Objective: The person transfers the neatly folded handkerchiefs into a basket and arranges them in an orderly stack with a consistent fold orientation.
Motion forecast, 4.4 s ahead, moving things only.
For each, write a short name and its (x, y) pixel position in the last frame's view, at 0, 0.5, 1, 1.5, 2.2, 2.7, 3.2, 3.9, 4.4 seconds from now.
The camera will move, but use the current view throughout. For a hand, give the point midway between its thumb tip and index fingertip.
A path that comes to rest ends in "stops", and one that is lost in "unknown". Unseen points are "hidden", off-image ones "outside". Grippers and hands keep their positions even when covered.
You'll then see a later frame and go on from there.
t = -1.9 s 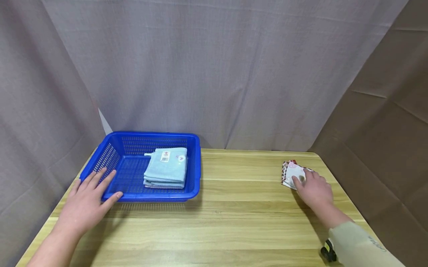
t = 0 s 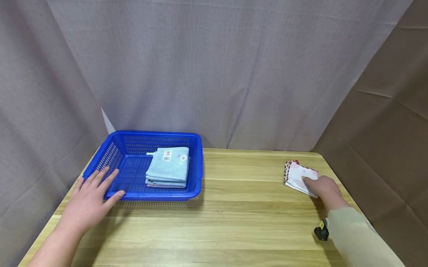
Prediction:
folded white and pink handkerchiefs with red checkered trim: (301, 177) (301, 177) (301, 178) (300, 178) (299, 175) (297, 173) (296, 171) (293, 170) (286, 169)
right hand: (318, 180) (318, 180) (318, 181) (318, 182) (317, 173) (313, 170) (313, 166) (310, 164) (304, 163)

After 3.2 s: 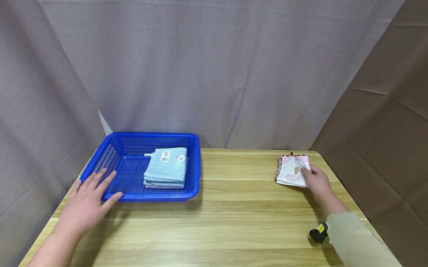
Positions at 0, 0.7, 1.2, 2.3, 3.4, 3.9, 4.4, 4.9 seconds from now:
folded white and pink handkerchiefs with red checkered trim: (293, 170) (290, 169) (283, 167) (273, 166) (259, 163) (252, 161) (244, 159) (238, 156)
right hand: (309, 165) (306, 162) (301, 162) (289, 160) (275, 157) (268, 155) (261, 153) (256, 150)

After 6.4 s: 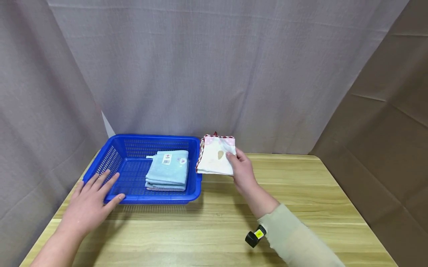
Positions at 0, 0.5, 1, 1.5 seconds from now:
folded white and pink handkerchiefs with red checkered trim: (217, 155) (206, 157) (196, 157) (185, 158)
right hand: (235, 149) (225, 151) (215, 151) (204, 151)

